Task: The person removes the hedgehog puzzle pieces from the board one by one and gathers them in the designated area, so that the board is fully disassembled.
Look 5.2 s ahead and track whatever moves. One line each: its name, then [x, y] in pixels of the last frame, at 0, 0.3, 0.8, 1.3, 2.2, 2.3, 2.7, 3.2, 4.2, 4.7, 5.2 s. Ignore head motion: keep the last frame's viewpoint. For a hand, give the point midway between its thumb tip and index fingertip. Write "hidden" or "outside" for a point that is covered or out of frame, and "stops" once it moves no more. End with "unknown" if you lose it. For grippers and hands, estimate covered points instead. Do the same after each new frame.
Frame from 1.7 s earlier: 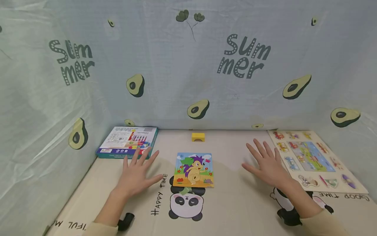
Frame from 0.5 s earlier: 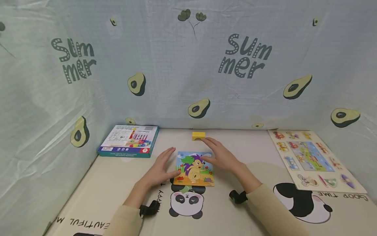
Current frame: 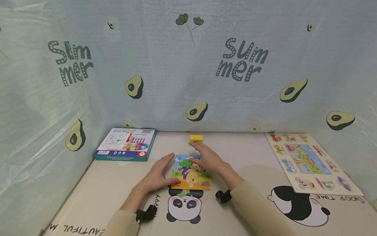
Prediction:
blue and green corner puzzle piece: [182, 161] [182, 161] [182, 161] [181, 161] [181, 161] [181, 161] [182, 158] [185, 156] [214, 154] [217, 156] [217, 156]
right hand: [186, 152] [184, 152] [179, 160] [177, 162] [177, 161] [177, 161] [178, 159] [182, 153] [210, 151] [213, 152] [212, 155]

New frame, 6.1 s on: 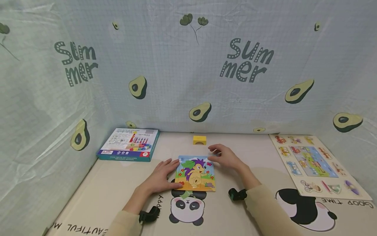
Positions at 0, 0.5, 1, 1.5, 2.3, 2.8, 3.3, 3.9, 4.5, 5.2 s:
green and purple edge puzzle piece: [196, 162] [196, 162] [196, 162] [196, 161] [196, 161] [194, 161] [194, 161] [194, 161] [196, 159] [216, 155]
right hand: [206, 153] [193, 156] [191, 159] [191, 162] [191, 161] [191, 160] [192, 159] [192, 158] [195, 156] [214, 152]

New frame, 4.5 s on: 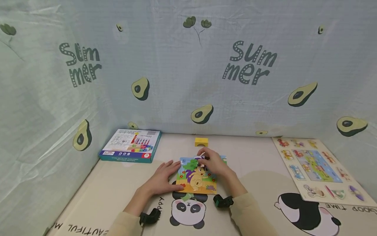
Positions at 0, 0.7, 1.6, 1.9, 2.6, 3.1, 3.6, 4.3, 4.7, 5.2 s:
green and purple edge puzzle piece: [198, 161] [217, 157] [234, 160] stops
right hand: [196, 158] [215, 154] [233, 157] [232, 158] [233, 162] [233, 162] [233, 161] [223, 156] [213, 157] [205, 161]

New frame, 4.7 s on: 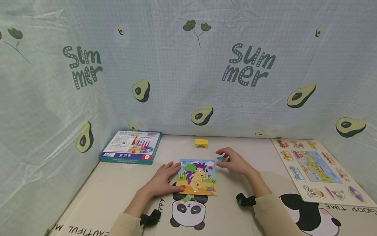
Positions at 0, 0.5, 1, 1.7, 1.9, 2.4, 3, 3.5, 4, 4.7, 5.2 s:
corner puzzle piece with butterfly: [209, 167] [209, 167] [209, 167] [209, 166] [209, 165] [208, 164] [208, 163] [214, 160] [230, 157] [245, 157] [250, 159]
right hand: [214, 158] [205, 162] [203, 164] [203, 167] [203, 166] [202, 164] [203, 161] [211, 157] [226, 155] [241, 155] [245, 156]

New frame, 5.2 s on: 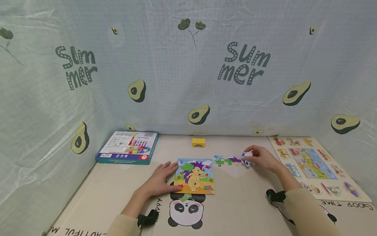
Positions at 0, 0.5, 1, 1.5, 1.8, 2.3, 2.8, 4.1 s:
right hand: [242, 155] [243, 158] [243, 160] [243, 161] [243, 161] [243, 155] [234, 151] [187, 163]

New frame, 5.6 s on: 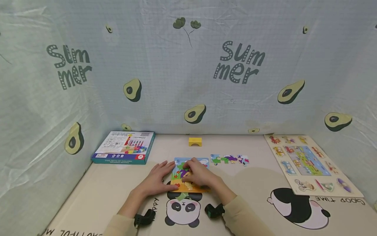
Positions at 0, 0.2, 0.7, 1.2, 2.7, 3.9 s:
puzzle piece with red flowers: [179, 174] [179, 174] [180, 172] [180, 171] [180, 171] [196, 165]
right hand: [179, 174] [179, 174] [179, 172] [178, 172] [179, 171] [193, 163]

